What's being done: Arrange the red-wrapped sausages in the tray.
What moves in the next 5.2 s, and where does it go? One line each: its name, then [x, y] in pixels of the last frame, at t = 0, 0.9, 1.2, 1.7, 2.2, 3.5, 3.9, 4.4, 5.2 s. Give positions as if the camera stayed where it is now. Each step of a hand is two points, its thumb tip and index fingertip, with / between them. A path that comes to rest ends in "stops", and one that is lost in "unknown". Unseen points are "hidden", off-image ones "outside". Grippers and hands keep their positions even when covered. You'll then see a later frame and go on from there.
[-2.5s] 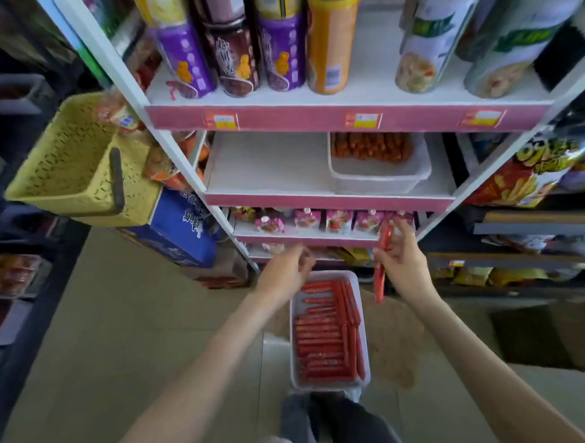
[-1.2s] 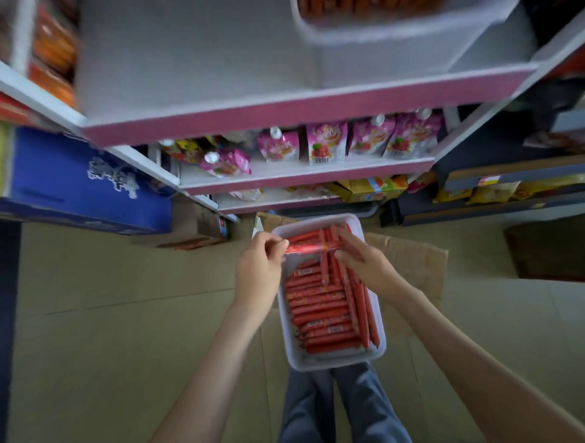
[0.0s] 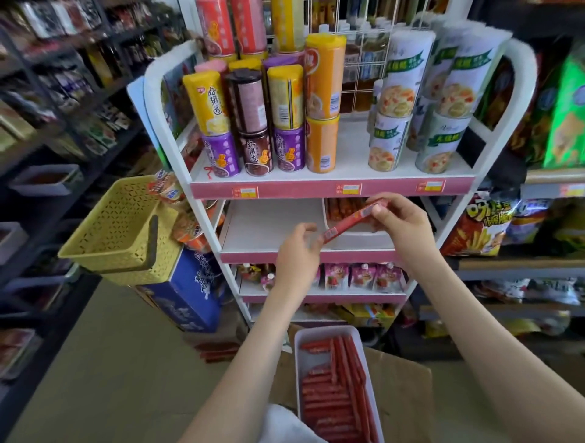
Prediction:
red-wrapped sausage: [348, 222] [356, 212] [353, 217] [349, 226] hidden hidden hidden hidden hidden
red-wrapped sausage: hidden hidden hidden hidden [320, 329] [312, 343] [336, 303] [385, 217] [363, 190]
left hand: [321, 233]/[317, 227] [341, 207]/[317, 192] [349, 217]/[348, 209] [330, 229]/[318, 208] [300, 338]/[298, 342] [305, 348]/[299, 347] [309, 304]/[311, 305] [348, 229]/[354, 235] [354, 191]/[360, 177]
right hand: [370, 209]/[368, 203] [350, 219]/[349, 207] [347, 225]/[343, 211] [345, 235]/[343, 212] [366, 344]/[360, 328] [328, 364]/[332, 339] [363, 293]/[357, 289] [424, 196]/[434, 200] [355, 191]/[354, 172]

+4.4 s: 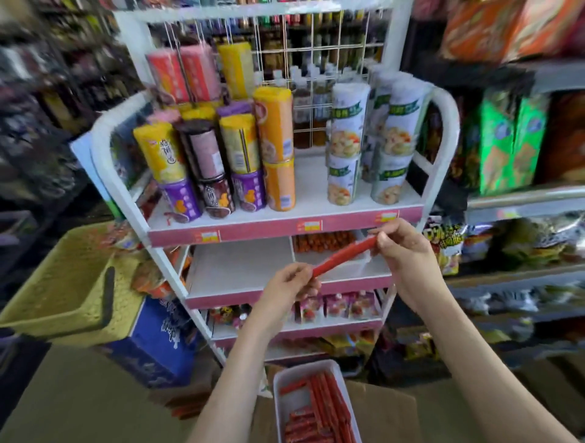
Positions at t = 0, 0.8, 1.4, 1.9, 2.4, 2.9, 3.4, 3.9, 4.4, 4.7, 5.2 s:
red-wrapped sausage: [344, 256] [319, 233] [315, 237] [316, 247] [326, 241] [312, 255] [314, 283] [335, 378] hidden hidden hidden
left hand: [310, 269]/[316, 276] [310, 235]/[315, 221] [301, 246]/[302, 231] [303, 251]/[304, 230] [302, 258]/[294, 242] [298, 248]/[297, 242] [302, 271]/[289, 245] [273, 400]/[272, 406] [279, 393]/[279, 394] [291, 385]/[289, 375] [286, 392]/[280, 385]
right hand: [376, 236]/[382, 241] [308, 238]/[305, 220] [353, 223]/[349, 222] [299, 260]/[302, 233] [367, 230]/[368, 219] [335, 261]/[332, 256] [313, 286]/[303, 254] [335, 383]/[325, 375] [310, 402]/[318, 382] [312, 411]/[306, 401] [311, 402]/[313, 378]

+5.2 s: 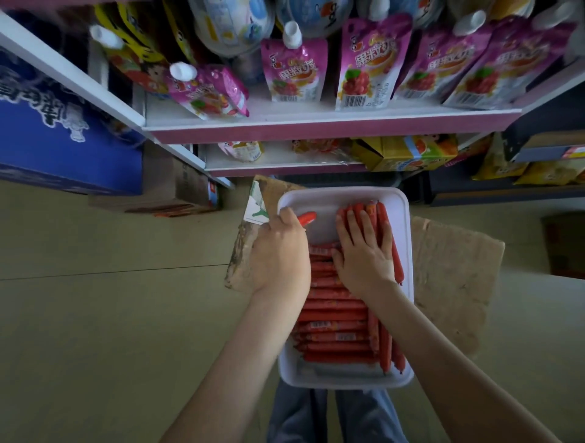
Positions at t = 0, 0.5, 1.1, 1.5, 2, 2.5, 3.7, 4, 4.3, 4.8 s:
red-wrapped sausage: [294, 224] [404, 172] hidden hidden hidden hidden hidden hidden hidden [376, 231]

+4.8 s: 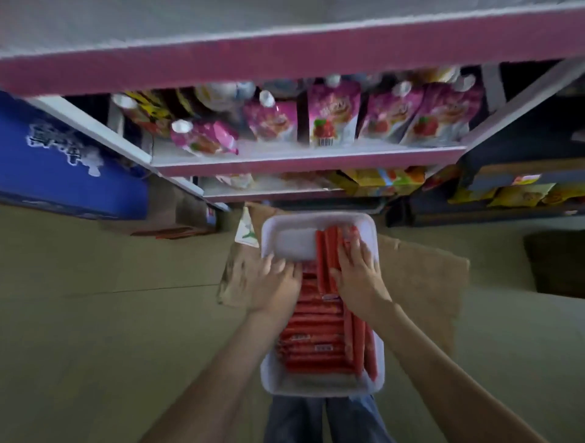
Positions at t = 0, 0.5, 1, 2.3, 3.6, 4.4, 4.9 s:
red-wrapped sausage: [309, 266] [301, 261] [284, 245] hidden hidden [353, 258] hidden
red-wrapped sausage: hidden hidden hidden hidden hidden [300, 262] [299, 249]
left hand: [288, 287]/[294, 289] [279, 289]/[284, 287] [227, 244]/[227, 245] unknown
right hand: [332, 269]/[340, 234] [312, 264]/[313, 240] [312, 251]/[298, 226] unknown

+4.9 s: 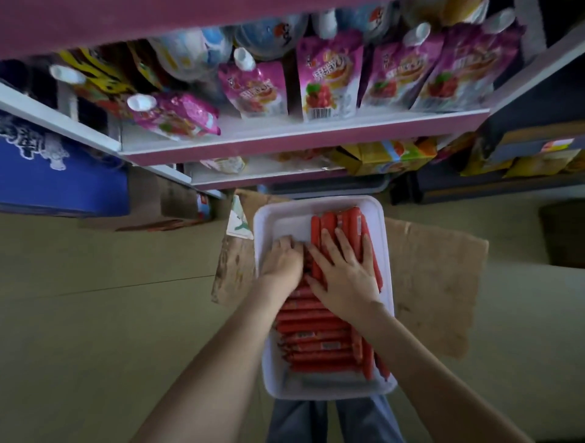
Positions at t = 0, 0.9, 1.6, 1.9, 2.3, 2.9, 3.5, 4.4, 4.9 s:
red-wrapped sausage: [296, 246] [288, 202] hidden hidden hidden hidden hidden hidden [382, 231]
left hand: [296, 253]/[296, 235] [191, 205]/[185, 202] unknown
right hand: [312, 280]/[314, 249] [361, 221]/[347, 173] unknown

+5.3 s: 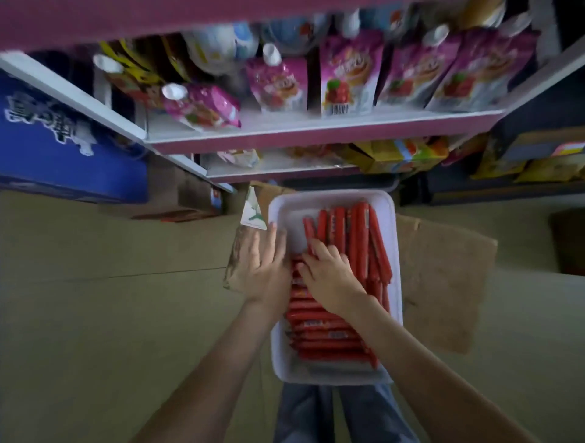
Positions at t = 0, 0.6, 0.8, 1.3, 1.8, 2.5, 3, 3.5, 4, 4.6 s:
red-wrapped sausage: hidden [306, 257] [299, 257] [276, 256] [262, 209] hidden hidden hidden hidden hidden
right hand: [302, 264]/[300, 259] [312, 263]/[314, 254] [314, 264]/[312, 244] [313, 260]/[313, 237] [303, 222]/[298, 191] unknown

